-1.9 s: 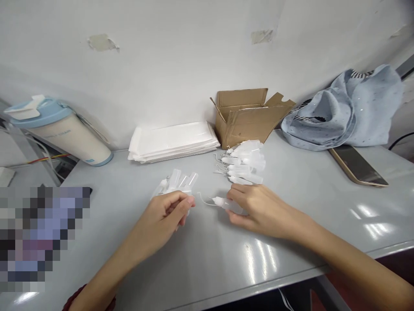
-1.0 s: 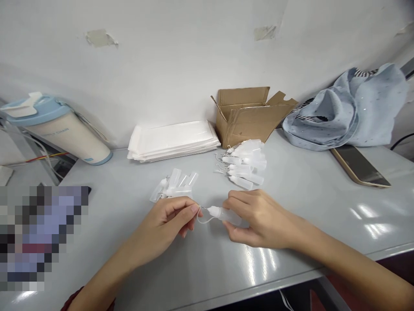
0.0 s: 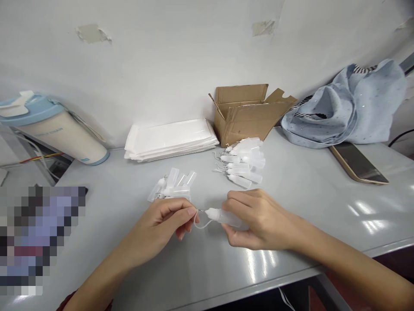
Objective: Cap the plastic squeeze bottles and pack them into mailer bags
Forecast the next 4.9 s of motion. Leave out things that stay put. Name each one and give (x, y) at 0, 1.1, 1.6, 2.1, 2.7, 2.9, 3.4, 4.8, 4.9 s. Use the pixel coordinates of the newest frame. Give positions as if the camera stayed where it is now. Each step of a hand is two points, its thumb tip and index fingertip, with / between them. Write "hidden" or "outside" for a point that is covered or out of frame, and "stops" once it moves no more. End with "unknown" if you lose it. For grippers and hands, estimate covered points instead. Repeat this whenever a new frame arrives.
translucent squeeze bottle with tethered cap: (222, 217) (224, 225) (223, 224) (224, 227) (224, 223) (224, 221) (223, 225) (144, 198) (144, 214)
left hand: (195, 207)/(194, 230) (200, 214)/(196, 238) (201, 213)/(200, 235) (204, 214)/(197, 230) (199, 204)/(202, 221) (198, 202)/(199, 219) (205, 214)/(201, 230) (127, 180)/(119, 192) (137, 188)/(127, 203)
right hand: (226, 222)/(227, 218) (229, 228)/(236, 230) (227, 229)/(234, 230) (229, 230)/(235, 231) (227, 225)/(231, 225) (228, 222)/(231, 223) (228, 225)/(233, 226) (222, 210)/(222, 207) (223, 208)/(224, 204)

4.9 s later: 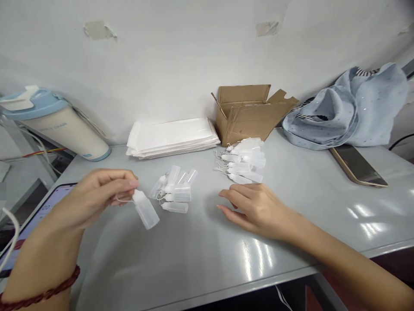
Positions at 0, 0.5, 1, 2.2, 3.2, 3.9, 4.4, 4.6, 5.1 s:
translucent squeeze bottle with tethered cap: (146, 209) (160, 218) (160, 218) hidden hidden hidden hidden hidden hidden
translucent squeeze bottle with tethered cap: (241, 179) (239, 179) (238, 178) (226, 203) (227, 214) (227, 212) stops
left hand: (139, 184)/(129, 198) (156, 184)/(150, 199) (156, 182)/(150, 196) (204, 207)/(207, 204) (202, 209)/(208, 216) (203, 210)/(209, 220) (201, 210)/(206, 223) (199, 213)/(207, 223) (202, 212)/(206, 212)
right hand: (224, 205)/(224, 202) (235, 186)/(241, 188) (246, 183)/(248, 184) (232, 210)/(239, 216) (233, 211)/(250, 222) (233, 209)/(251, 219) (230, 208)/(248, 216) (229, 209)/(244, 218) (227, 208)/(242, 217)

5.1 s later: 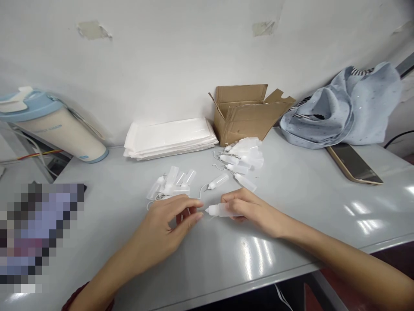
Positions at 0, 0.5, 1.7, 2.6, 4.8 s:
left hand: (200, 212)/(205, 213) (202, 214)/(201, 228) (202, 214)/(200, 228) (199, 204)/(194, 226) (166, 187)/(164, 196)
right hand: (226, 208)/(240, 217) (214, 215)/(239, 217) (212, 216)/(238, 221) (211, 218)/(235, 221) (225, 189)/(213, 182)

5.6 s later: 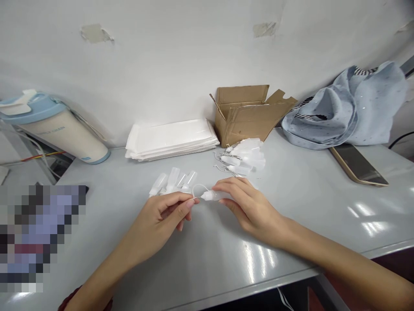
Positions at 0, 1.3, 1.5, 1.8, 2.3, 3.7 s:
translucent squeeze bottle with tethered cap: (215, 195) (215, 198) (215, 200) (215, 202) (214, 204) (214, 207)
left hand: (194, 201)/(196, 213) (195, 204)/(195, 218) (195, 205)/(194, 220) (195, 205)/(194, 222) (196, 207)/(193, 226) (199, 209)/(193, 230)
right hand: (225, 198)/(213, 192) (227, 200)/(212, 196) (227, 202)/(210, 198) (229, 203)/(209, 200) (228, 206)/(208, 202) (229, 209)/(209, 204)

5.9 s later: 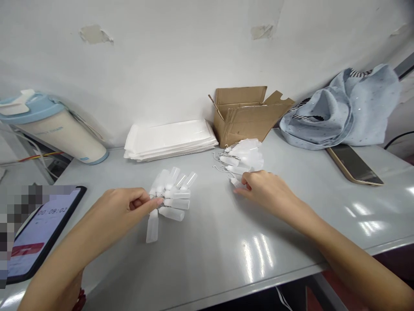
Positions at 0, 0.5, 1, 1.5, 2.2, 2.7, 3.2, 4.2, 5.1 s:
translucent squeeze bottle with tethered cap: (241, 185) (223, 196) (223, 192) (220, 205) (220, 207) (217, 213) (217, 214) (217, 211) (218, 208)
left hand: (158, 199)/(133, 217) (193, 201)/(195, 197) (193, 204)/(194, 218) (201, 215)/(205, 226) (202, 218)/(205, 233) (200, 221)/(193, 243) (200, 219)/(197, 238) (197, 220)/(202, 230) (196, 217)/(203, 221)
right hand: (240, 189)/(249, 193) (222, 195)/(220, 201) (226, 185)/(226, 199) (222, 193)/(228, 213) (221, 195)/(222, 212) (216, 202)/(216, 214) (214, 211)/(214, 218) (218, 202)/(215, 211) (218, 198)/(218, 211)

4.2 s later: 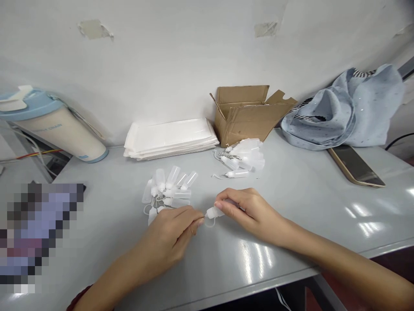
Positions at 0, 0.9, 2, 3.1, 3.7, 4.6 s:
translucent squeeze bottle with tethered cap: (218, 211) (219, 208) (173, 170) hidden hidden hidden
translucent squeeze bottle with tethered cap: (237, 174) (237, 174) hidden (239, 175) (224, 198) (219, 209)
left hand: (198, 219)/(202, 230) (197, 216)/(203, 221) (158, 186)/(157, 196) (180, 199)/(163, 225) (189, 199)/(193, 201) (195, 203)/(198, 215)
right hand: (219, 202)/(216, 211) (219, 197)/(219, 211) (224, 188)/(221, 180) (241, 177)/(237, 180) (222, 204)/(216, 197) (218, 217)/(212, 207)

